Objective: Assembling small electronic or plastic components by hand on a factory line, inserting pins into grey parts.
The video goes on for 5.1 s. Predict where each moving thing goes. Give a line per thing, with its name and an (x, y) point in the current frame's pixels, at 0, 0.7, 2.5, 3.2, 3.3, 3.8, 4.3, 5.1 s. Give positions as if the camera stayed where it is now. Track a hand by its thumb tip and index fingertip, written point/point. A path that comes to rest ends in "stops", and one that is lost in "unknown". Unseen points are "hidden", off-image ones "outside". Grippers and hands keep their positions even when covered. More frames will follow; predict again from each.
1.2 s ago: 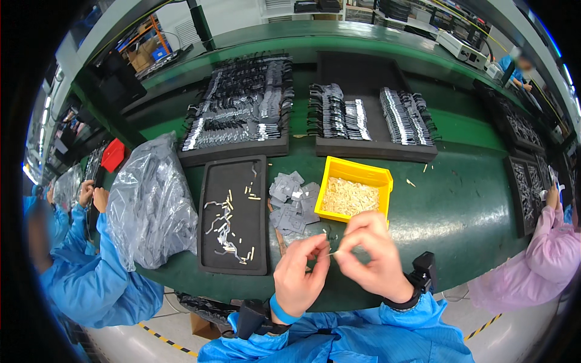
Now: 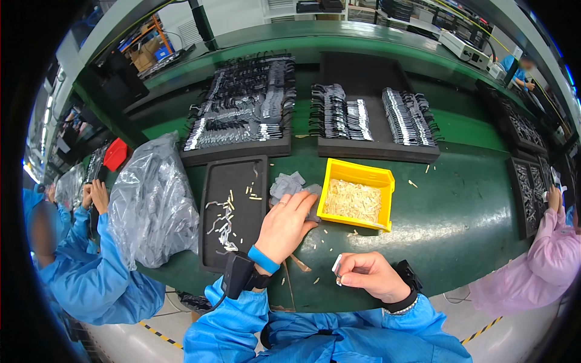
black flex cable with white end: (338, 267) (359, 245) (330, 259) stops
flat grey plastic piece: (311, 201) (316, 252) (318, 272) hidden hidden hidden hidden (319, 272)
left hand: (313, 226)/(314, 198) (310, 270)/(313, 225) (319, 272)/(318, 261) unknown
right hand: (342, 281)/(343, 283) (360, 266)/(356, 266) (330, 271)/(329, 273) (328, 271)/(326, 273) stops

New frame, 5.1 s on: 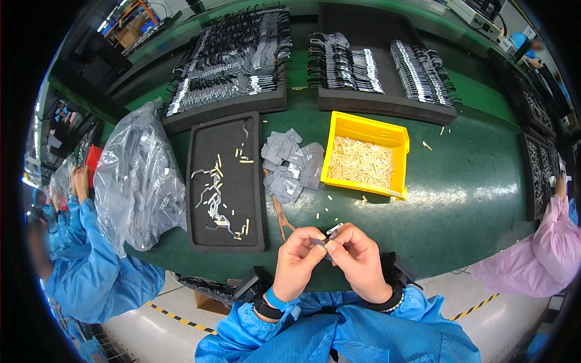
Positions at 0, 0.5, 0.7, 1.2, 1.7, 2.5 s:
black flex cable with white end: (333, 231) (335, 234) (330, 230) (339, 250) (328, 263) (309, 250)
flat grey plastic piece: (322, 247) (323, 248) (320, 248) (325, 259) (322, 266) (328, 242)
left hand: (324, 248)/(319, 237) (324, 250)/(322, 237) (317, 243)/(320, 226) (326, 246)/(340, 242) (326, 249)/(340, 245) (324, 249)/(326, 226)
right hand: (330, 246)/(333, 249) (332, 247)/(337, 252) (332, 246)/(329, 246) (349, 248)/(348, 242) (335, 257)/(333, 252) (346, 247)/(347, 237)

